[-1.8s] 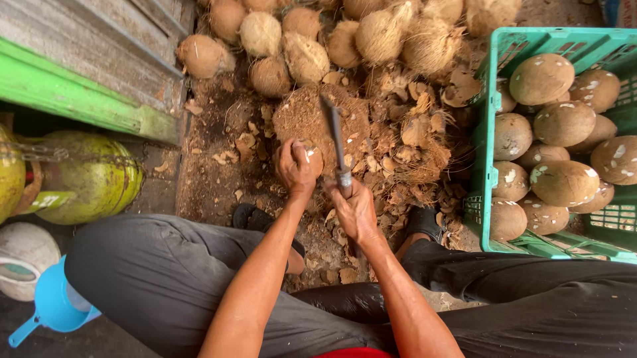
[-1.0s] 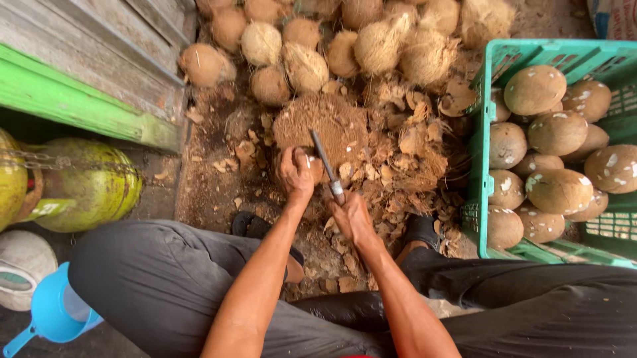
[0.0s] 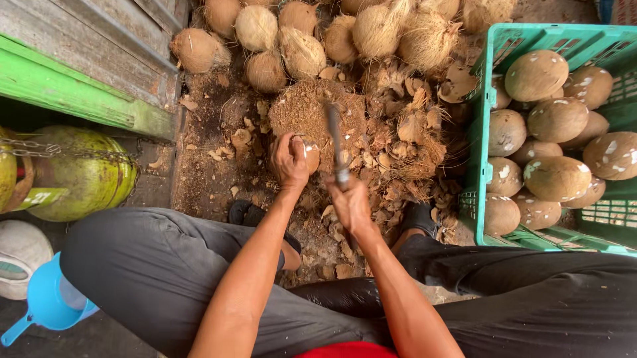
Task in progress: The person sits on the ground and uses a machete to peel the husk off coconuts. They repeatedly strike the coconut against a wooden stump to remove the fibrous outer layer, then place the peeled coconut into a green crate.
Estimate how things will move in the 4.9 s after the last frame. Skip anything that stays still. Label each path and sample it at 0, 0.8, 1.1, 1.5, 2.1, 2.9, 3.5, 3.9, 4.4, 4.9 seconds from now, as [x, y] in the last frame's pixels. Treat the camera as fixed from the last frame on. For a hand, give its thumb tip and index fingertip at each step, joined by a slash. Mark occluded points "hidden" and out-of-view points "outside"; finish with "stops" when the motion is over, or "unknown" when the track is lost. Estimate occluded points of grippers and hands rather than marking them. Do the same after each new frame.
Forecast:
wooden-handled machete: [342, 176] [357, 171] [365, 161] [334, 174] [334, 178] [337, 180] [340, 175] [345, 162] [336, 164] [343, 167]
small reddish-brown peeled coconut: [300, 156] [290, 149] [289, 146] [287, 147] [295, 151] [296, 154] [294, 159] [279, 144] [500, 150] [506, 150]
left hand: [294, 137]/[296, 136] [308, 148]/[281, 136] [303, 137]/[282, 128] [288, 128]/[288, 134] [281, 129]/[287, 138] [282, 130]/[281, 133] [299, 139]/[284, 147] [293, 140]/[282, 129] [517, 170]/[522, 126] [300, 70]/[292, 66]
right hand: [333, 183]/[333, 193] [347, 184]/[351, 189] [351, 173]/[358, 184] [323, 183]/[330, 196] [326, 188]/[327, 193] [335, 192]/[330, 194] [330, 186]/[340, 195] [331, 173]/[336, 187] stops

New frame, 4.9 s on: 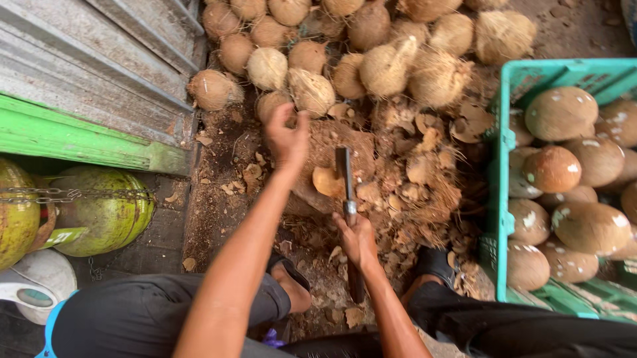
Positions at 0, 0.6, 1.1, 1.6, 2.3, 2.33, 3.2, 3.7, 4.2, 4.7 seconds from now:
wooden-handled machete: [350, 209] [377, 262] [367, 262] [356, 218] [398, 202] [400, 200] [395, 209] [353, 221] [397, 199] [354, 218]
tan fibrous coconut: [212, 89] [215, 90] [220, 100] [228, 151] [291, 183] [299, 189] [317, 178] [318, 182] [321, 185] [312, 189]
curved coconut shell piece: [327, 181] [327, 181] [327, 181] [327, 181] [430, 170] [429, 174] [417, 170] stops
left hand: [305, 115]/[297, 111] [228, 125]/[211, 77] [227, 125]/[214, 85] [243, 158]/[210, 144] [292, 198]/[272, 154] [300, 204]/[280, 159] [307, 152]/[303, 163] [321, 157]/[308, 157] [318, 157]/[313, 163] [337, 180]/[303, 156]
right hand: [336, 215]/[345, 232] [363, 261]/[366, 256] [353, 258]/[356, 262] [343, 226]/[345, 234] [376, 209]/[378, 218] [378, 208]/[381, 217] [360, 211]/[362, 231] [349, 220]/[354, 230] [367, 208]/[367, 224] [343, 234]/[348, 241]

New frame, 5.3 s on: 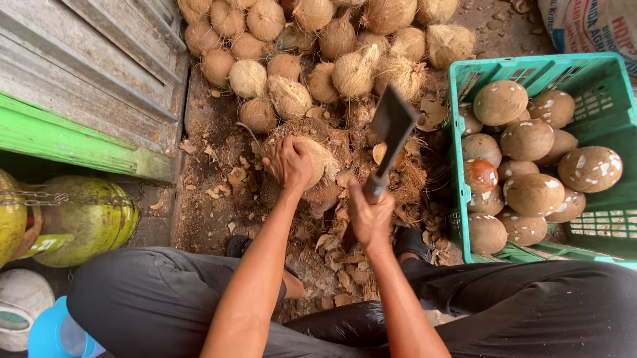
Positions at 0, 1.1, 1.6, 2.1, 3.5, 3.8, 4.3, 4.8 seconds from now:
wooden-handled machete: [376, 185] [348, 184] [370, 176] [360, 180] [351, 197] [337, 208] [347, 195] [353, 195]
tan fibrous coconut: [304, 162] [301, 172] [289, 164] [291, 164] [306, 180] [292, 185] [285, 179] [287, 178]
left hand: [297, 142]/[298, 146] [313, 189]/[296, 147] [281, 144]/[280, 154] [278, 146]/[277, 160] [311, 159]/[299, 151] [289, 172]/[270, 173] [271, 157]/[274, 165] [272, 156]/[275, 161]
right hand: [348, 190]/[351, 208] [335, 196]/[342, 200] [346, 184]/[351, 193] [336, 183]/[335, 197] [340, 212]/[344, 218] [326, 222]/[329, 226] [330, 207]/[338, 222] [328, 200]/[337, 218]

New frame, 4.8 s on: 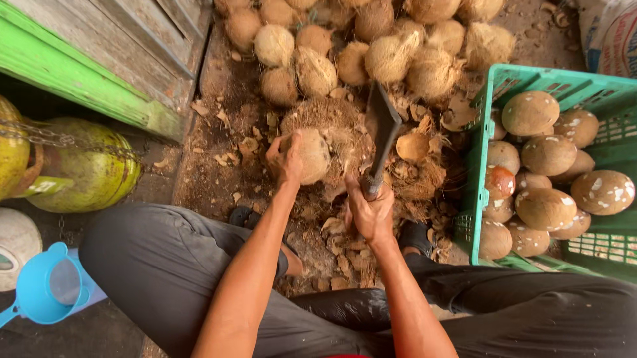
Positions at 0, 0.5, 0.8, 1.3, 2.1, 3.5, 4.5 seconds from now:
wooden-handled machete: [372, 183] [362, 186] [342, 190] [358, 184] [383, 179] [363, 180] [363, 180]
left hand: [294, 132]/[294, 137] [297, 131]/[296, 138] [291, 135]/[283, 140] [304, 139]/[287, 138] [312, 148]/[295, 131] [326, 142]/[284, 134] [331, 144]/[304, 121]
right hand: [348, 185]/[354, 204] [341, 190]/[345, 200] [334, 201]/[344, 215] [342, 191]/[345, 205] [375, 181]/[380, 189] [303, 189]/[309, 194] [310, 195]/[315, 209]

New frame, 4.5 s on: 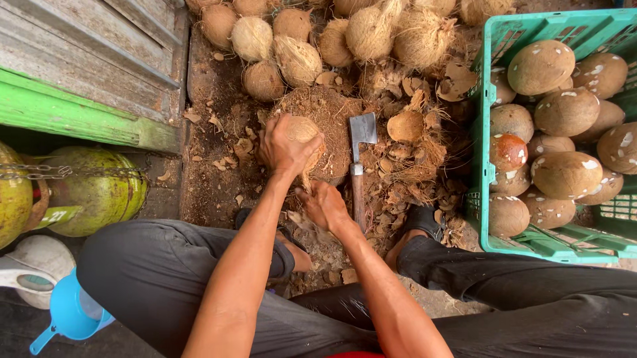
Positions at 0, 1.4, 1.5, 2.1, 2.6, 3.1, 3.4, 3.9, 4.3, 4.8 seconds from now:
wooden-handled machete: [356, 170] [356, 170] [356, 170] [372, 160] [348, 168] [342, 182] [355, 174] [349, 160] [342, 150] [321, 141]
tan fibrous coconut: [296, 144] [285, 139] [285, 144] [286, 157] [291, 155] [292, 154] [295, 156] [292, 155] [289, 159] [287, 160]
left hand: [318, 137]/[287, 116] [295, 120]/[279, 118] [294, 128]/[278, 120] [271, 136]/[273, 136] [270, 134]/[280, 144] [279, 134]/[280, 140] [283, 136]/[280, 140] [275, 140]/[278, 143] [268, 145]/[277, 146] [267, 145]/[276, 147]
right hand: [303, 193]/[311, 206] outside [616, 226]/[616, 216] [367, 182]/[376, 170] [336, 176]/[337, 184] [327, 189]/[327, 181] [337, 184]/[344, 193] [335, 179]/[349, 195] [326, 166]/[328, 158] [308, 156]/[317, 157]

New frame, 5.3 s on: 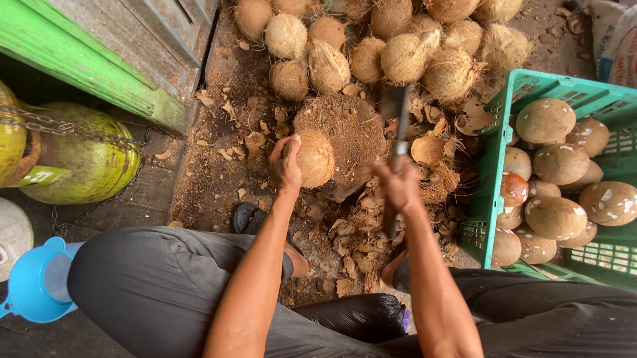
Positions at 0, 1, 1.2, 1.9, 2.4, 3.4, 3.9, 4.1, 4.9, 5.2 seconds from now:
wooden-handled machete: [399, 150] [372, 195] [367, 193] [362, 190] [358, 189] [360, 191] [371, 193] [368, 192] [360, 190] [366, 192]
tan fibrous coconut: [309, 158] [316, 156] [316, 157] [322, 157] [319, 156] [322, 159] [316, 157] [316, 160] [313, 158] [320, 161]
left hand: [294, 139]/[298, 143] [300, 129]/[308, 144] [301, 130]/[306, 139] [311, 127]/[311, 140] [313, 131]/[311, 138] [319, 128]/[312, 150] [312, 131]/[311, 133] [315, 140]/[310, 135] [320, 136]/[304, 132] [327, 137]/[316, 133]
right hand: [377, 161]/[385, 164] [358, 201]/[359, 213] [356, 202]/[361, 219] [352, 197]/[355, 211] [350, 197]/[355, 209] [350, 197]/[355, 208] [354, 202]/[362, 219] [354, 199]/[355, 212] [348, 201]/[356, 214] [355, 201]/[361, 215]

